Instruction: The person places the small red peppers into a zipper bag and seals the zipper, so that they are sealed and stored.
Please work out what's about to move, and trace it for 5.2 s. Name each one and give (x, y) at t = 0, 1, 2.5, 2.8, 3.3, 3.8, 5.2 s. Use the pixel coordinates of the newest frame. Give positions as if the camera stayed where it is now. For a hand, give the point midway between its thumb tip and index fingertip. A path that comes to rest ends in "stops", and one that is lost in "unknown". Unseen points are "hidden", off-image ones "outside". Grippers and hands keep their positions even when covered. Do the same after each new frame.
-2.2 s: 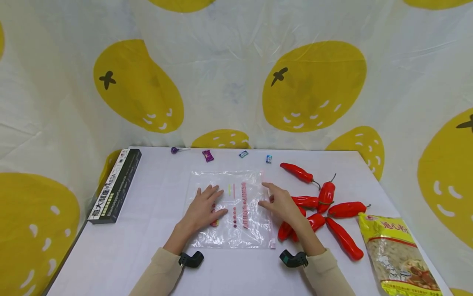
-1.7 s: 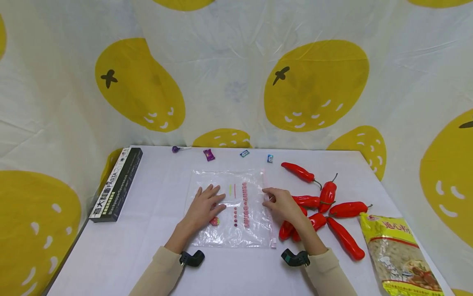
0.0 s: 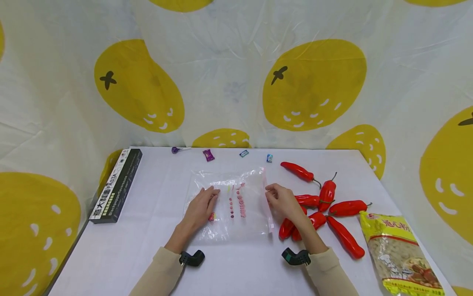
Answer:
small red pepper: (298, 170) (298, 170) (297, 171) (297, 171) (296, 172) (285, 182) (243, 215)
right hand: (270, 193) (274, 189) (309, 177) (311, 178) (310, 180) (302, 188) (262, 213)

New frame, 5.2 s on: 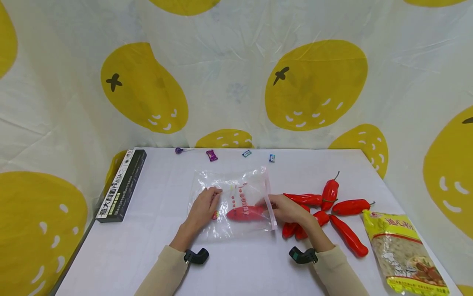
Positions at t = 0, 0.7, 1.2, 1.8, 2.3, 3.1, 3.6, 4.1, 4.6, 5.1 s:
small red pepper: (246, 214) (241, 223) stops
small red pepper: (304, 199) (304, 199) (304, 199) (304, 199) (304, 199) (303, 199) (300, 194) (278, 197) (254, 202) (243, 205)
right hand: (265, 211) (262, 218) (266, 216) (286, 199) (311, 196) (320, 201) (316, 198) (294, 200) (270, 203) (262, 206)

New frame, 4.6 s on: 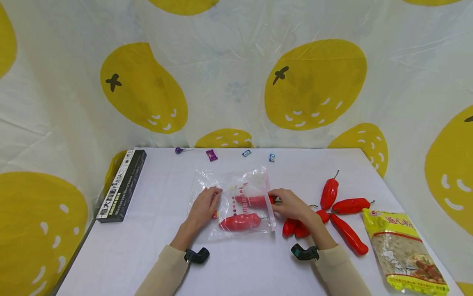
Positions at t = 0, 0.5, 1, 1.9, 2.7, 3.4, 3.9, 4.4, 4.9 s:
small red pepper: (254, 201) (243, 204) (240, 209) stops
small red pepper: (290, 226) (290, 226) (290, 226) (290, 226) (290, 226) (292, 218) (292, 211) (286, 196) (265, 193)
right hand: (270, 203) (263, 205) (258, 208) (270, 201) (300, 204) (305, 210) (308, 206) (301, 196) (280, 194)

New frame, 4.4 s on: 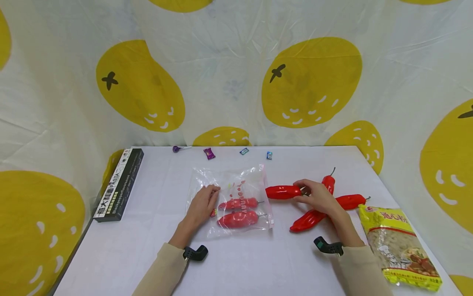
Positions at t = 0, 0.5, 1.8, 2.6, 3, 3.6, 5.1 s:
small red pepper: (284, 192) (263, 190) (240, 197) stops
small red pepper: (307, 220) (307, 220) (307, 220) (307, 220) (307, 220) (305, 216) (285, 189)
right hand: (299, 193) (278, 191) (257, 197) (271, 193) (297, 197) (318, 211) (297, 193)

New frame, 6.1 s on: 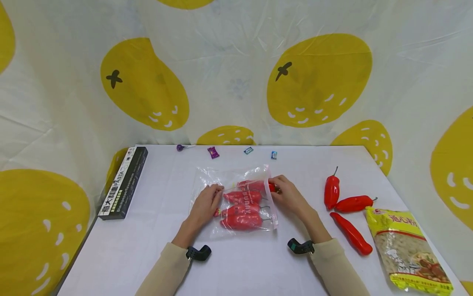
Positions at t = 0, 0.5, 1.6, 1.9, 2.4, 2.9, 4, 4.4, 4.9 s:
small red pepper: (256, 186) (247, 187) (243, 189) stops
small red pepper: (332, 192) (332, 192) (332, 192) (332, 192) (332, 192) (333, 192) (308, 183) (301, 178) (290, 187)
right hand: (273, 188) (269, 188) (276, 183) (289, 177) (314, 171) (334, 174) (322, 184) (315, 183) (305, 190)

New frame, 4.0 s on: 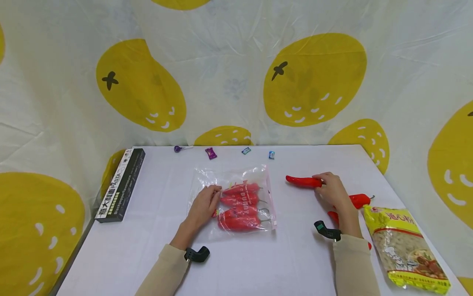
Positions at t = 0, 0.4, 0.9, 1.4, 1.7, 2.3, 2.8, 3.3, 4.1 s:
small red pepper: (305, 182) (298, 178) (287, 186) (271, 183) (265, 181) (253, 178) (243, 175) (239, 176) (239, 175)
right hand: (320, 184) (313, 182) (302, 189) (286, 185) (280, 187) (272, 180) (268, 183) (267, 184) (307, 184)

